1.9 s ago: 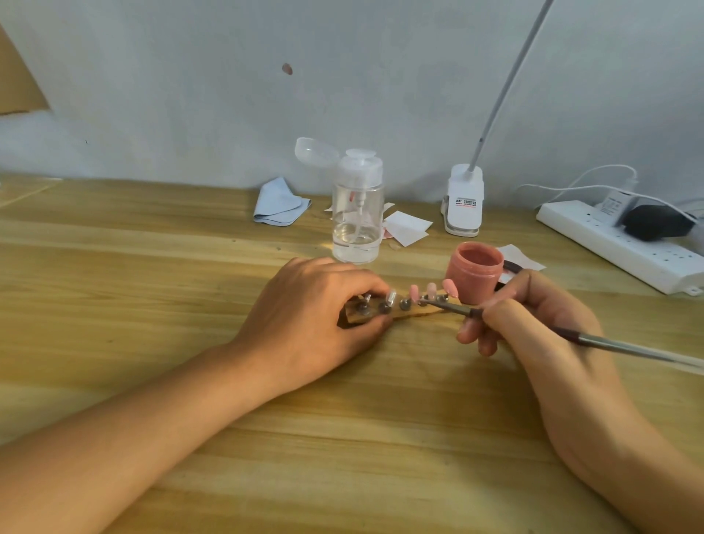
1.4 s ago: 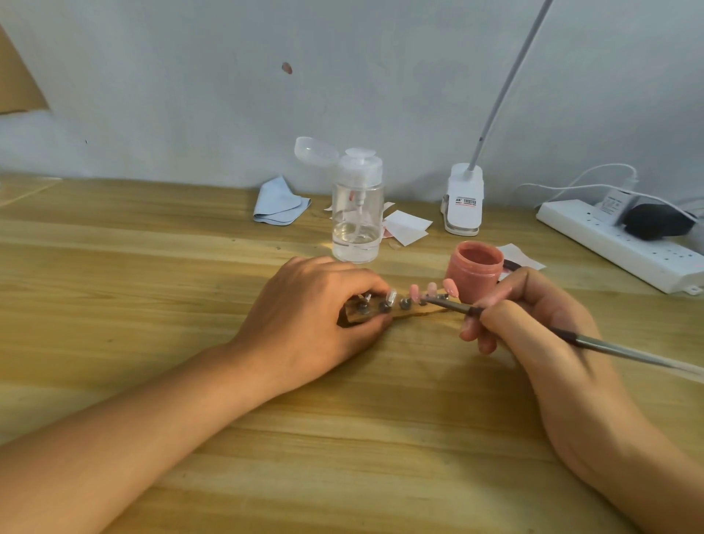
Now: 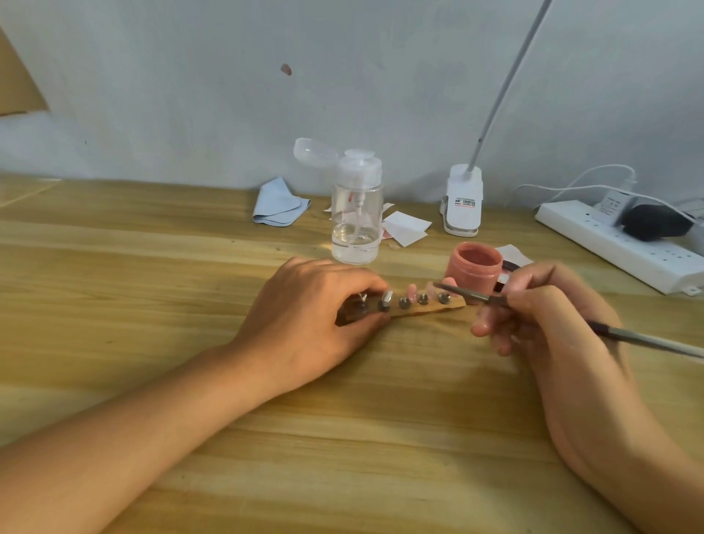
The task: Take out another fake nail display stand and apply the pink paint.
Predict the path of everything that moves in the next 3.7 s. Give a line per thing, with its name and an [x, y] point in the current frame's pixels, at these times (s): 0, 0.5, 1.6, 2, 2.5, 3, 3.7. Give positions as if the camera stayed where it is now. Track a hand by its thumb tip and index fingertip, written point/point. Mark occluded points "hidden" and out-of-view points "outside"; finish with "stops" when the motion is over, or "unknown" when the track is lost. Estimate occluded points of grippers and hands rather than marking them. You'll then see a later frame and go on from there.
nail brush: [583, 325] [557, 360] [541, 358] [544, 360] [546, 361] [525, 364] [536, 364]
right hand: [504, 287]/[510, 300] [468, 325]/[487, 327] [457, 322]/[473, 321] [456, 326]/[473, 324] [455, 322]/[477, 314] [445, 333]/[462, 313] [450, 333]/[467, 318]

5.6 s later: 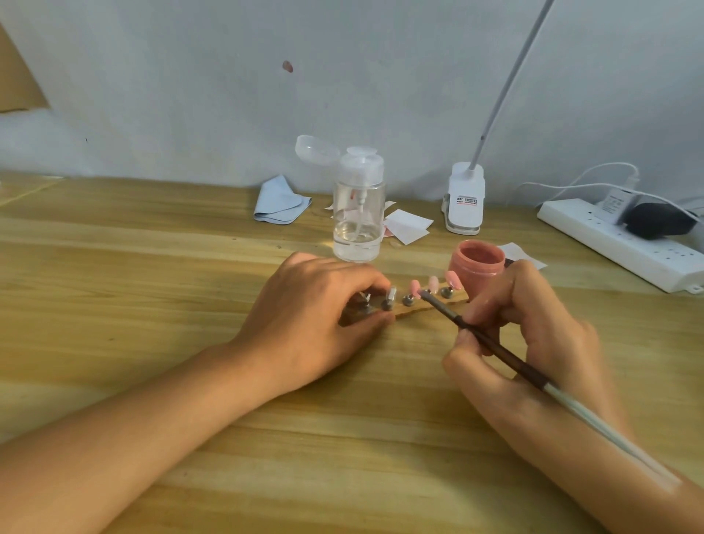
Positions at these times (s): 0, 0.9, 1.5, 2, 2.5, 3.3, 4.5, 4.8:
nail brush: [542, 383] [541, 379] [539, 378] [573, 361] [585, 293] [582, 300] [526, 356] [509, 372]
left hand: [398, 316]/[394, 295] [401, 310]/[393, 294] [402, 312]/[393, 297] [389, 311]/[388, 290] [380, 308]/[384, 292] [389, 313]/[388, 306] [393, 316]/[396, 305] [394, 317]/[392, 302]
right hand: [457, 342]/[468, 321] [451, 329]/[476, 321] [448, 326]/[472, 323] [477, 282]/[513, 284] [534, 277]/[548, 272] [518, 271]/[529, 260] unknown

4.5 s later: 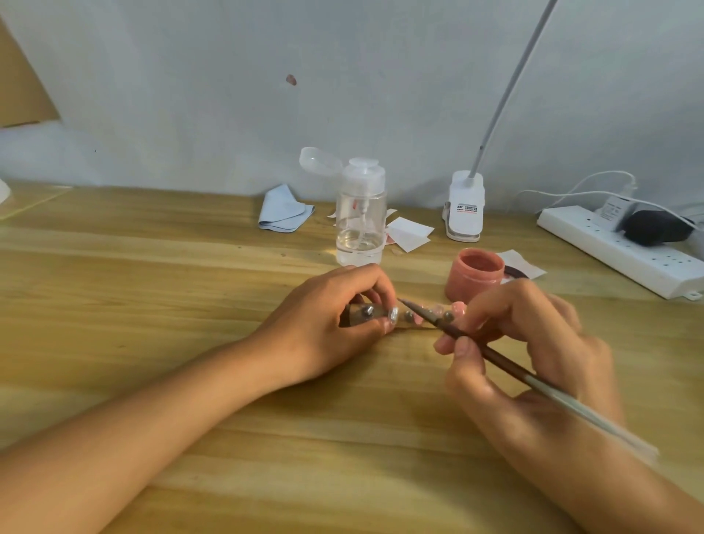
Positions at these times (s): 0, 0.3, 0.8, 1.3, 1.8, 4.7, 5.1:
nail brush: [523, 362] [508, 378] [510, 377] [613, 295] [598, 306] [511, 381] [489, 373]
left hand: [395, 323]/[397, 313] [396, 324]/[394, 310] [398, 324]/[396, 314] [397, 323]/[395, 314] [391, 324]/[394, 314] [380, 314]/[385, 309] [384, 315]/[390, 305]

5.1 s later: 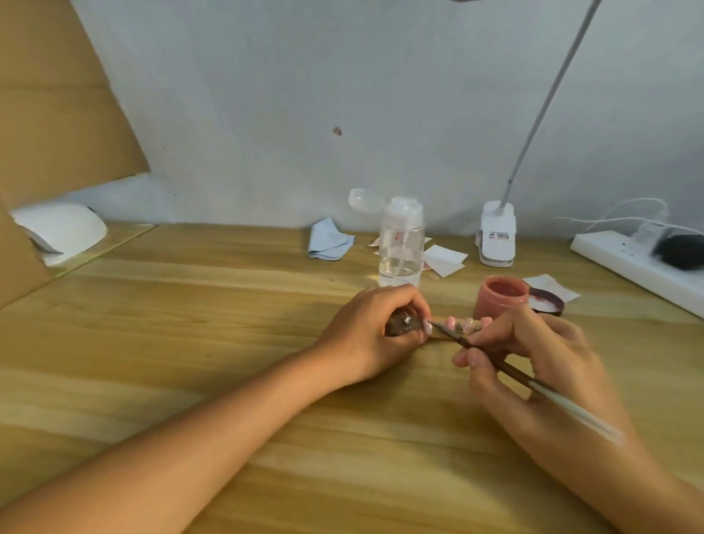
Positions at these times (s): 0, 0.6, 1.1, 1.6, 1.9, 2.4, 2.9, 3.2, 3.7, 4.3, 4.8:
right hand: [461, 362]/[472, 353] [460, 362]/[467, 350] [463, 364]/[471, 349] [462, 360]/[469, 347] [470, 357]/[474, 350] [460, 366]/[463, 355] [471, 364]/[472, 358] [467, 368]/[471, 359] [465, 366]/[470, 357] [474, 347]/[480, 347] [474, 352]/[481, 356]

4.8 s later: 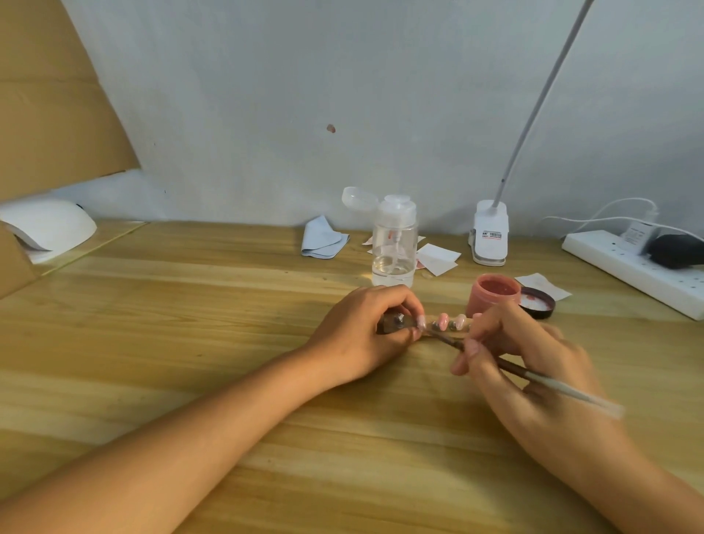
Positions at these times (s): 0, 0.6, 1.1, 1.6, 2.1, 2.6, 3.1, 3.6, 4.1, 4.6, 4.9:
nail brush: [524, 372] [498, 389] [514, 400] [503, 387] [520, 393] [513, 384] [545, 353] [514, 389] [505, 383] [521, 390] [516, 386]
right hand: [466, 351]/[472, 355] [451, 363]/[451, 355] [465, 372]/[467, 367] [459, 359]/[459, 353] [470, 369]/[475, 364] [463, 359]/[467, 353] [485, 324]/[501, 309] [469, 364]/[471, 353] [461, 363]/[463, 357] [467, 368]/[469, 365] [463, 365]/[465, 364]

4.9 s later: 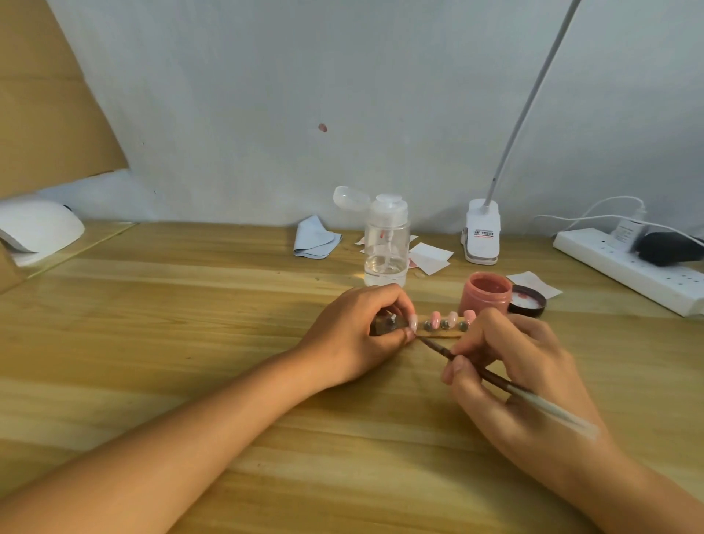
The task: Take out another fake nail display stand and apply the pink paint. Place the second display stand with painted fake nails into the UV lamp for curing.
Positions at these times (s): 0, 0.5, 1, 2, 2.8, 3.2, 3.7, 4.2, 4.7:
wooden fake nail display stand: [426, 327] [426, 328] [425, 327] [426, 324] [430, 324] [434, 317] [442, 285] [427, 281] [442, 248]
nail brush: [506, 385] [499, 381] [501, 398] [501, 386] [555, 367] [609, 331] [639, 334] [575, 302] [561, 308]
left hand: [412, 332]/[414, 328] [413, 333]/[414, 326] [411, 333]/[414, 329] [413, 333]/[414, 327] [414, 335]/[413, 329] [411, 337]/[416, 316] [405, 339]/[410, 319] [396, 326]/[385, 273] [531, 313]/[478, 274]
right hand: [454, 365]/[456, 364] [450, 362]/[450, 351] [452, 374]/[453, 362] [453, 365]/[456, 357] [495, 334]/[495, 330] [566, 292]/[578, 278] [605, 291]/[593, 274] [525, 317]/[571, 276] [516, 313]/[547, 286]

